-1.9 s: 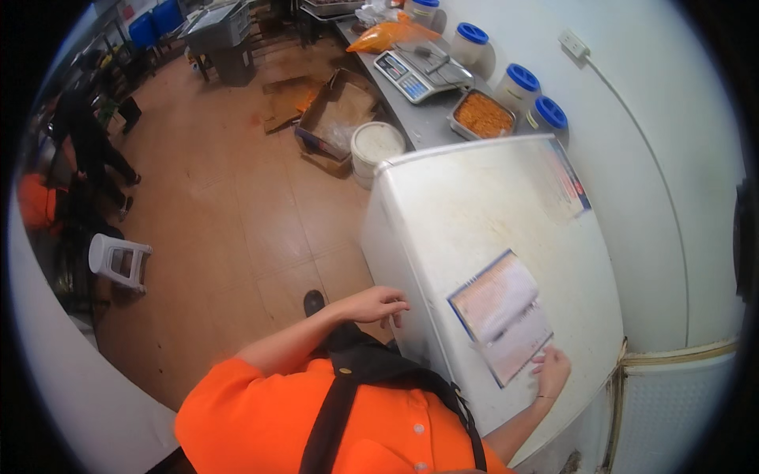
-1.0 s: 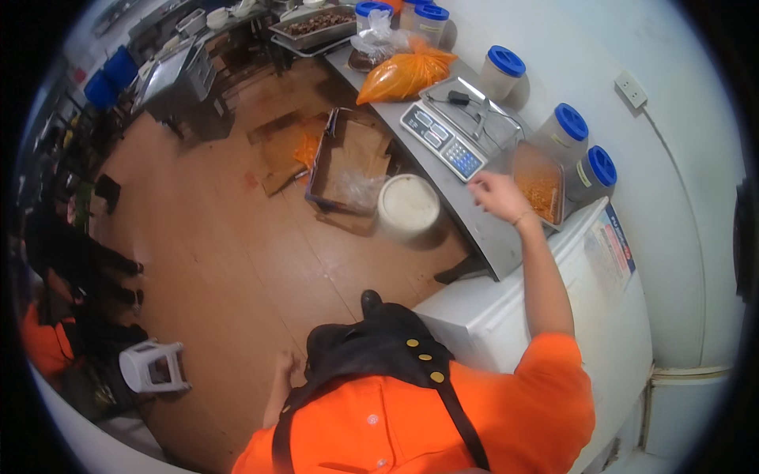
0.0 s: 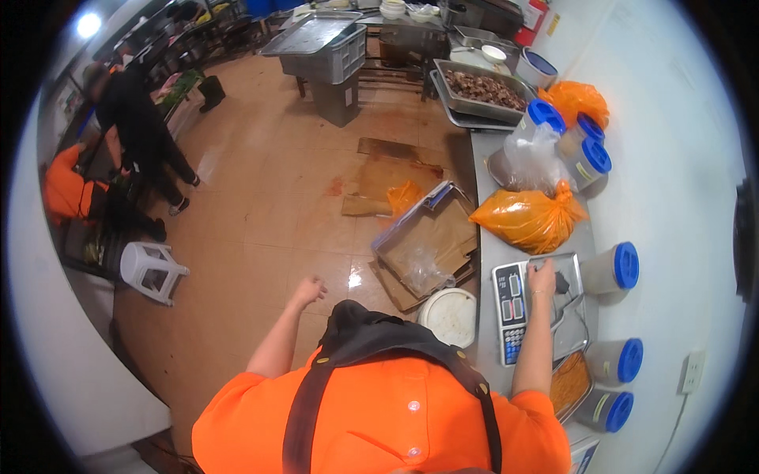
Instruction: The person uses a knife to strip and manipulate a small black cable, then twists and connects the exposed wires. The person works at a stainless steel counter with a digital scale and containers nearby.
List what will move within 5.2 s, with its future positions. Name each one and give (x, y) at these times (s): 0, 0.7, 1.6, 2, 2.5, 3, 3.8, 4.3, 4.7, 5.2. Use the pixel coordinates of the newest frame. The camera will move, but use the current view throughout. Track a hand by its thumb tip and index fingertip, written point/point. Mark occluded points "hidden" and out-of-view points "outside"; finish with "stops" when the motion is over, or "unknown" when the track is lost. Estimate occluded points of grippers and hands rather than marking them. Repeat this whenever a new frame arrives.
steel kitchen knife: hidden hidden (570, 309) (595, 311) (638, 296) (593, 303) (579, 305) (588, 308) (598, 310) (553, 331)
black cable with power adapter: (561, 286) (561, 286) (527, 297) (522, 265) (536, 283) (535, 286) (520, 294) (522, 314) (525, 327) (523, 348)
left hand: (323, 280)/(324, 281) (485, 285)/(484, 281) (552, 303)/(554, 300) (546, 285)/(548, 277) (563, 298)/(565, 289) (553, 308)/(558, 297) (546, 318)/(553, 311) (550, 325)/(561, 322) (558, 327)/(558, 325) (543, 318)/(558, 319)
right hand: (535, 266)/(540, 264) (568, 296)/(570, 284) (557, 318)/(559, 325) (581, 322)/(575, 322) (615, 305)/(614, 297) (578, 304)/(569, 307) (566, 306)/(556, 314) (571, 317)/(566, 333) (578, 322)/(578, 299) (563, 349)/(563, 314)

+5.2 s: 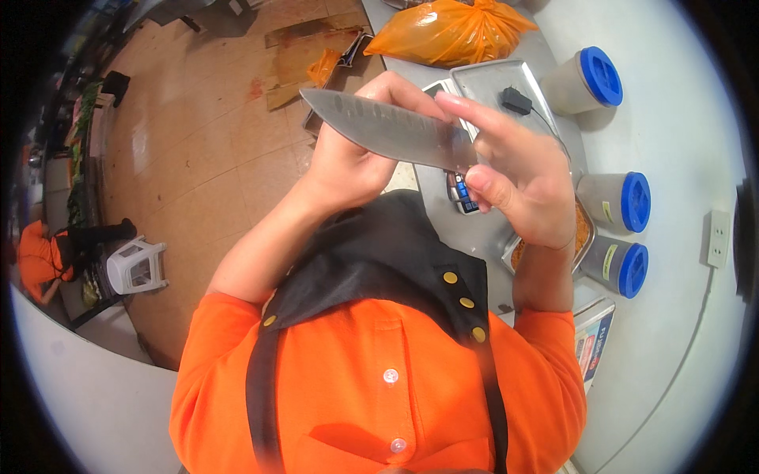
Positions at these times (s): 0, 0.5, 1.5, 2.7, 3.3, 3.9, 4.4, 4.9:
steel kitchen knife: (409, 135) (407, 138) (439, 136) (452, 76) (362, 148) (355, 151) (346, 141) (379, 137)
black cable with power adapter: (458, 187) (443, 170) (413, 140) (369, 87) (534, 82) (529, 89) (522, 91) (391, 186)
left hand: (408, 121)/(434, 115) (384, 137)/(394, 127) (397, 116)/(401, 114) (360, 49)/(381, 54) (368, 115)/(370, 112) (375, 139)/(363, 126) (366, 153)/(360, 123) (353, 114)/(359, 120)
right hand: (467, 172)/(448, 106) (442, 168)/(428, 127) (443, 139)/(422, 87) (469, 112)/(457, 59) (400, 173)/(385, 94) (390, 174)/(377, 107) (378, 165)/(379, 104) (413, 159)/(409, 83)

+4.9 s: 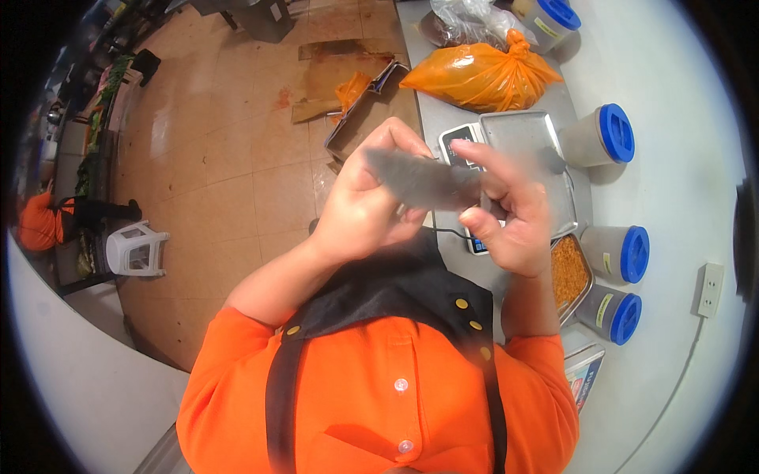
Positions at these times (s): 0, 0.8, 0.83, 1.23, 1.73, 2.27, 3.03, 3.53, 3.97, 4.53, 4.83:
steel kitchen knife: (436, 185) (433, 182) (433, 182) (525, 129) (482, 160) (473, 159) (539, 125) (458, 132) (475, 144) (411, 164) (410, 162)
black cable with power adapter: (444, 230) (425, 208) (425, 207) (425, 191) (441, 196) (445, 200) (410, 180) (413, 184) (425, 182) (413, 192) (416, 192)
left hand: (422, 163)/(422, 167) (424, 176)/(429, 165) (423, 174)/(428, 163) (419, 168)/(416, 160) (436, 174)/(435, 173) (437, 180)/(440, 175) (419, 145)/(433, 165) (428, 164)/(432, 196) (427, 161)/(448, 155) (412, 167)/(423, 157) (408, 172)/(419, 157)
right hand: (463, 209)/(469, 142) (456, 221)/(451, 164) (455, 220)/(451, 162) (512, 178)/(507, 129) (464, 185)/(465, 156) (465, 181)/(470, 161) (520, 134)/(516, 126) (440, 171)/(434, 159) (443, 179)/(437, 147) (427, 196)/(428, 146) (428, 196)/(425, 148)

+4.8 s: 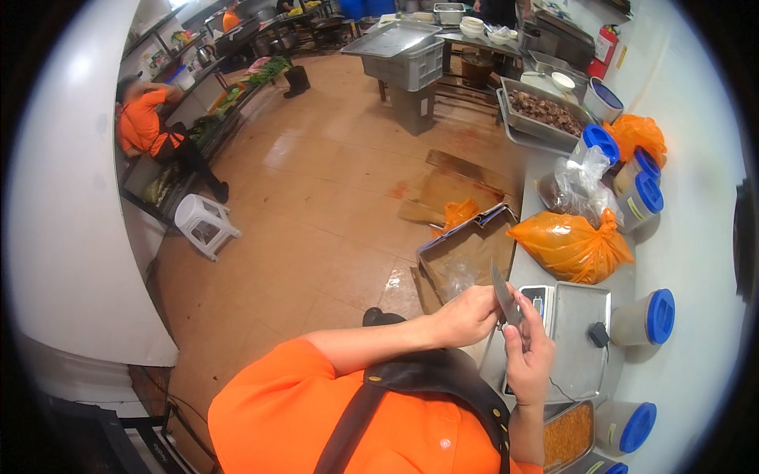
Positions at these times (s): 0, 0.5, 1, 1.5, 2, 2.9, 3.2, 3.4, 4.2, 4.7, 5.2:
steel kitchen knife: (508, 303) (508, 313) (511, 318) (512, 319) (506, 303) (508, 292) (508, 285) (517, 274) (514, 288) stops
black cable with power adapter: (500, 325) (561, 375) (565, 372) (565, 371) (562, 369) (493, 304) (494, 302) (502, 300) (499, 306) (504, 309) (504, 311)
left hand: (501, 309)/(513, 302) (499, 310)/(511, 304) (506, 315)/(517, 306) (506, 316)/(518, 305) (505, 306)/(516, 295) (499, 297)/(513, 280) (501, 300)/(514, 282) (507, 299)/(515, 285) (512, 307)/(517, 293) (511, 307)/(514, 298) (508, 311)/(514, 300)
right hand: (509, 330)/(520, 298) (508, 339)/(522, 305) (510, 343)/(525, 312) (510, 343)/(526, 312) (508, 336)/(522, 304) (506, 321)/(521, 293) (506, 318)/(521, 287) (517, 317)/(522, 287) (513, 323)/(525, 292) stops

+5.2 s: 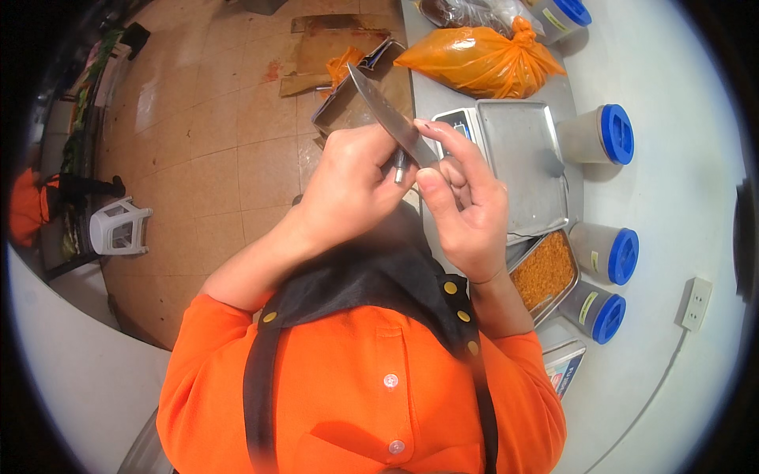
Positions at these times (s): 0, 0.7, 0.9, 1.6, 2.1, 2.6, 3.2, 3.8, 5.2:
steel kitchen knife: (401, 128) (397, 126) (394, 119) (453, 110) (493, 113) (481, 115) (478, 121) (466, 118) (436, 51)
black cable with power adapter: (401, 164) (401, 169) (398, 167) (401, 163) (421, 154) (415, 165) (418, 180) (410, 180) (383, 128)
left hand: (407, 161)/(411, 143) (410, 168)/(423, 130) (411, 163)/(418, 132) (413, 135)/(404, 128) (406, 134)/(414, 126) (409, 142)/(412, 142) (399, 160)/(398, 154) (385, 163)/(404, 152) (363, 117)/(368, 115)
right hand: (421, 174)/(426, 128) (413, 169)/(429, 125) (412, 164)/(425, 125) (428, 148)/(423, 127) (446, 134)/(435, 151) (438, 139)/(427, 164) (437, 154)/(430, 178) (423, 151)/(425, 175) (397, 99)/(396, 122)

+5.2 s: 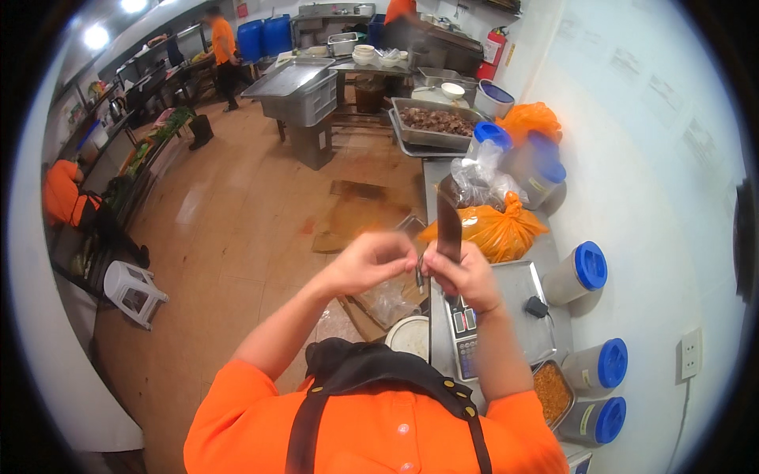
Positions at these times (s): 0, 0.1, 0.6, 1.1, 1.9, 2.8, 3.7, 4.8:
steel kitchen knife: (449, 231) (456, 219) (628, 155) (551, 208) (358, 306) (538, 103) (507, 124) (524, 310)
black cable with power adapter: (421, 271) (424, 255) (573, 264) (443, 230) (340, 321) (471, 120) (428, 150) hidden
left hand: (411, 264)/(413, 264) (415, 243)/(415, 243) (430, 178)/(428, 181) (413, 230)/(418, 210) (330, 326)/(325, 315) (271, 340)/(274, 340) (292, 348)/(297, 351) (282, 340)/(284, 343)
right hand: (430, 256)/(428, 268) (436, 237)/(431, 249) (593, 153)/(572, 151) (490, 224)/(472, 219) (350, 318)/(352, 320) (496, 122)/(491, 113) (459, 139)/(448, 134) (520, 325)/(536, 323)

